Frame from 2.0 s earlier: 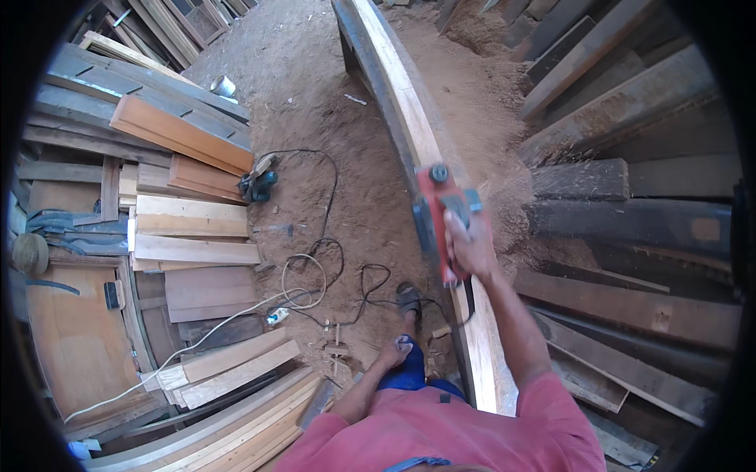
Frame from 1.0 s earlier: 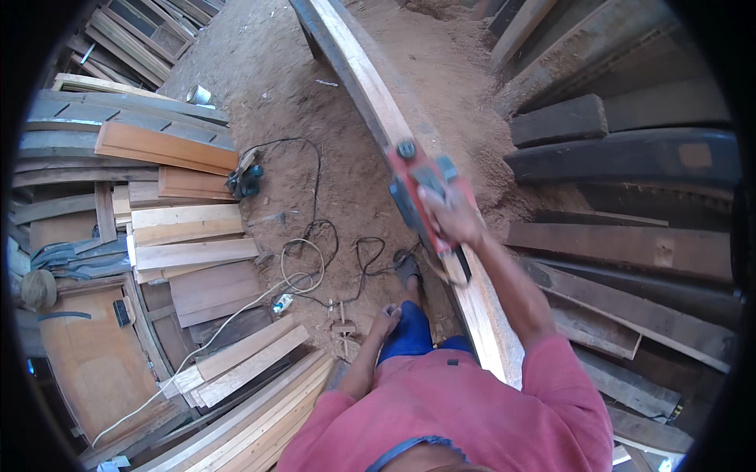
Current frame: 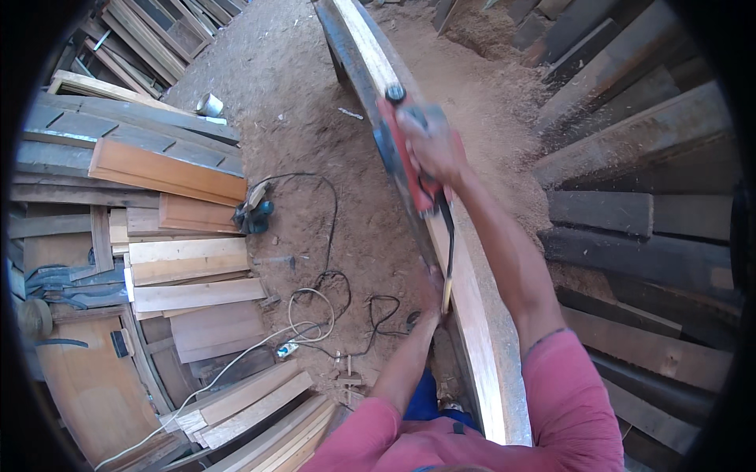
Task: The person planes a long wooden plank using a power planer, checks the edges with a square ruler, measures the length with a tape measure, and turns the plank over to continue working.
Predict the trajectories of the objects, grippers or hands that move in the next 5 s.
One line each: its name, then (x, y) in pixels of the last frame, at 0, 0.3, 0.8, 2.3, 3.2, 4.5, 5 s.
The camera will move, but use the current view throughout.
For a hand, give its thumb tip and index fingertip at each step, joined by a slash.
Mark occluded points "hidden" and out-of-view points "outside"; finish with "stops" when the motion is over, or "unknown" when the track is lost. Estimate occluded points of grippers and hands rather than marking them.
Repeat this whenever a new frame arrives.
red power planer: (410, 144) (406, 109) (517, 446) (397, 133) (381, 92) (509, 449) (513, 433)
left hand: (436, 262)/(434, 252) (429, 264)/(444, 255) (440, 291)/(433, 277) (436, 247)/(427, 238) (436, 253)/(420, 238) (383, 387)/(381, 389) (387, 357)/(382, 350)
right hand: (408, 116)/(417, 140) (392, 75)/(401, 97) (498, 433)/(501, 409) (422, 146)/(426, 162) (381, 61)/(388, 76) (485, 362)/(485, 350) (480, 286)/(475, 287)

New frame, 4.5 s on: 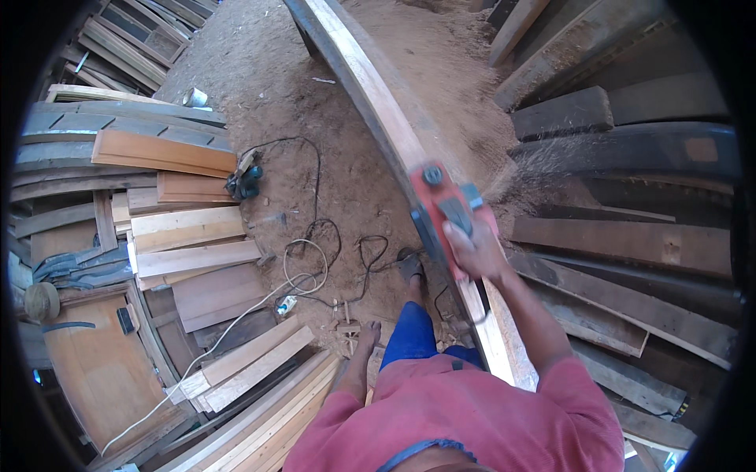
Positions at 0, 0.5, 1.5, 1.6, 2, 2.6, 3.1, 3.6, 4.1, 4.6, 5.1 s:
red power planer: (449, 219) (426, 165) (556, 438) (550, 435) (540, 435) (522, 471) (522, 471) hidden hidden hidden hidden
long pale wooden plank: (402, 139) (402, 139) (416, 234) (407, 232) (375, 54) stops
left hand: (378, 321)/(378, 325) (374, 280)/(371, 276) (453, 266)/(436, 265) (455, 274)/(442, 268) (495, 363)/(488, 355) (444, 389)/(436, 377) (413, 425)/(412, 424) (408, 374)/(406, 371) (363, 344)/(361, 341) (354, 349)/(353, 348) (347, 335)/(347, 336)
right hand: (448, 223)/(450, 220) (425, 149)/(425, 159) (537, 432)/(535, 427) (531, 429)/(530, 427) (527, 421)/(525, 425) (536, 380)/(546, 365) (490, 363)/(513, 335) (488, 358)/(507, 332) (482, 300)/(507, 287) (483, 309)/(507, 299) (477, 294)/(500, 281)

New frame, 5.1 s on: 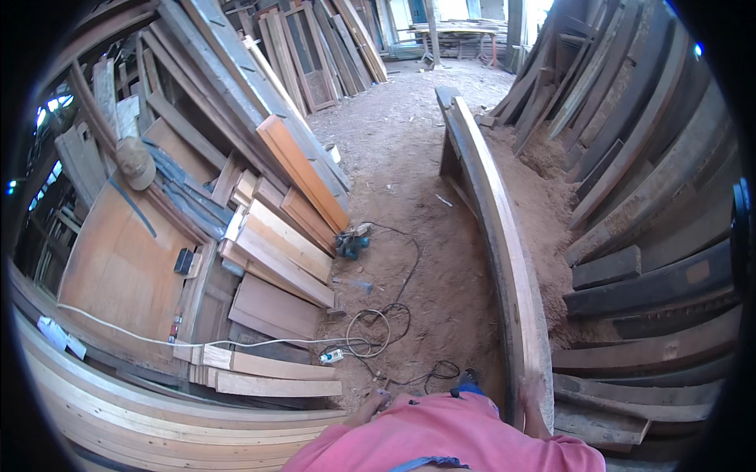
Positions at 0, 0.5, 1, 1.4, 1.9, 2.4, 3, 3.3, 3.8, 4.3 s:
metal try square ruler: (357, 284) (357, 284) (357, 284) (357, 284) (357, 284) (374, 285) (394, 277) (377, 306) (392, 385) (390, 392)
left hand: (390, 395)/(387, 398) (414, 355)/(410, 355) (395, 341)/(393, 347) (397, 299)/(394, 303) (381, 305)/(376, 309) (385, 305)/(385, 304) (407, 307)/(403, 306) (384, 317)/(377, 318) (385, 393)/(378, 396) (397, 389)/(389, 390)
right hand: (522, 379)/(540, 375) (512, 298)/(527, 290) (500, 220)/(515, 213) (514, 222)/(530, 211) (525, 215)/(543, 206) (529, 202)/(549, 190) (511, 219)/(524, 209) (515, 259)/(534, 256) (515, 357)/(540, 345) (525, 399)/(547, 388)

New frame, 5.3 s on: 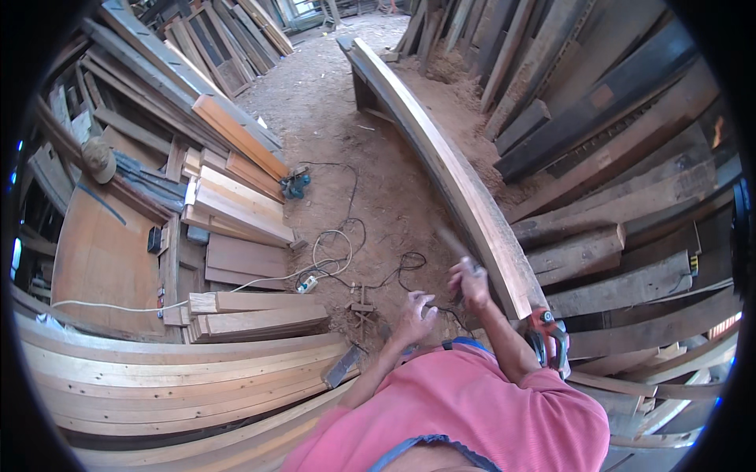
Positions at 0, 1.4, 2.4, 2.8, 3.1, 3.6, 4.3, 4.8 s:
long pale wooden plank: (458, 177) (429, 234) (444, 243) (443, 241) (436, 239) (421, 216) (422, 230) (416, 231)
metal try square ruler: (458, 250) (547, 257) (540, 284) (541, 282) (543, 280) (452, 227) (407, 194) (389, 185)
left hand: (433, 311)/(428, 297) (444, 315)/(479, 296) (457, 314)/(490, 300) (456, 313)/(487, 300) (449, 315)/(474, 302) (454, 352)/(457, 334) (456, 364)/(453, 340) (446, 368)/(438, 344)
right hand: (463, 259)/(453, 272) (581, 270)/(573, 274) (559, 286)/(556, 294) (553, 290)/(548, 299) (553, 288)/(547, 295) (472, 235)/(471, 230) (438, 202)/(435, 198) (426, 186)/(422, 182)

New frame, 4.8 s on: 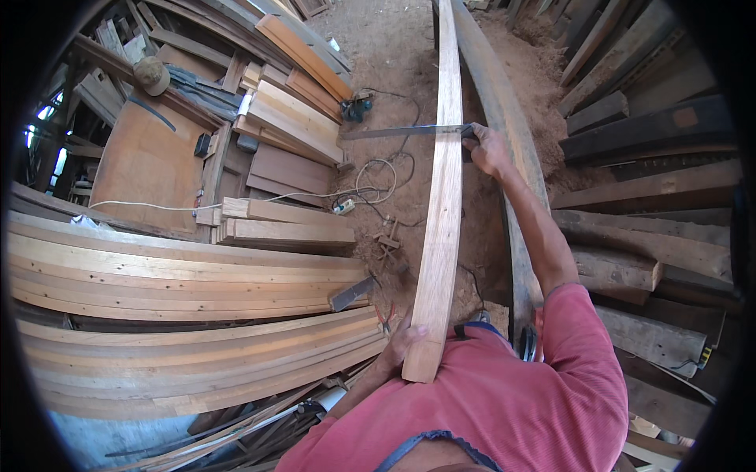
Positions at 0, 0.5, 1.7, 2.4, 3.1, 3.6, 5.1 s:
long pale wooden plank: (445, 183) (441, 161) (559, 107) (530, 130) (505, 156) (465, 170) (469, 176)
metal try square ruler: (419, 130) (530, 157) (546, 270) (574, 255) (574, 255) (561, 245) (427, 121)
left hand: (422, 330)/(428, 303) (382, 293)/(419, 279) (514, 176)/(615, 169) (520, 232)/(540, 233) (475, 274)/(484, 275) (398, 338)/(417, 331) (423, 344)/(441, 342)
right hand: (468, 141)/(466, 136) (522, 182)/(520, 181) (539, 274)/(540, 267) (560, 303)/(570, 297) (536, 292)/(546, 286) (547, 255)/(554, 252) (473, 137)/(470, 130)

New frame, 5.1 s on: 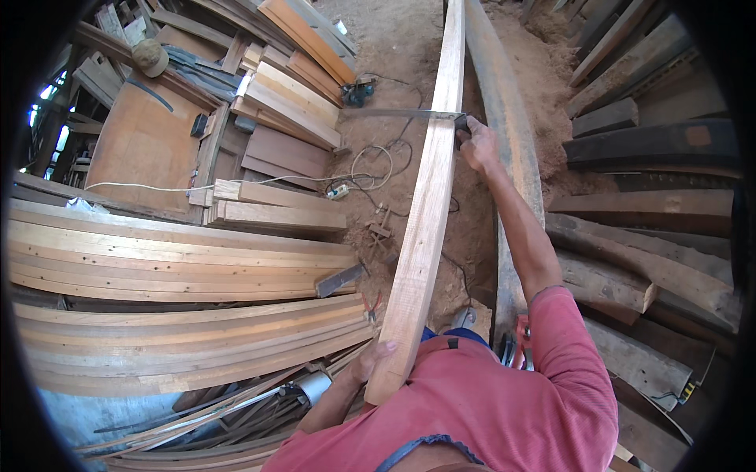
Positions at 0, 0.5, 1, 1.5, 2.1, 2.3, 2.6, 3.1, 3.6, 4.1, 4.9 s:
red power planer: (516, 346) (516, 346) (516, 346) (516, 346) (521, 348) (527, 354) (532, 356) (561, 305) (528, 261) (519, 159) (518, 249)
long pale wooden plank: (433, 183) (430, 181) (480, 160) (567, 113) (514, 165) (511, 177) (509, 186) (519, 183) (516, 154) stops
metal try square ruler: (413, 113) (514, 128) (541, 242) (538, 262) stops
left hand: (390, 345)/(411, 343) (367, 322)/(395, 316) (418, 247)/(483, 248) (525, 138)/(620, 137) (503, 274)/(501, 264) (501, 283)/(493, 274) (506, 284)/(494, 271) (502, 276)/(498, 269) (456, 339)/(458, 331) (446, 283)/(440, 280) (431, 310)/(435, 302)
right hand: (464, 133)/(462, 125) (509, 164)/(514, 157) (532, 290)/(532, 280) (553, 317)/(556, 316) (511, 367)/(521, 364) (516, 364)/(523, 358) (526, 369)/(528, 366) (560, 316)/(545, 321) (522, 270)/(514, 277) (512, 163)/(512, 173) (509, 276)/(511, 274)

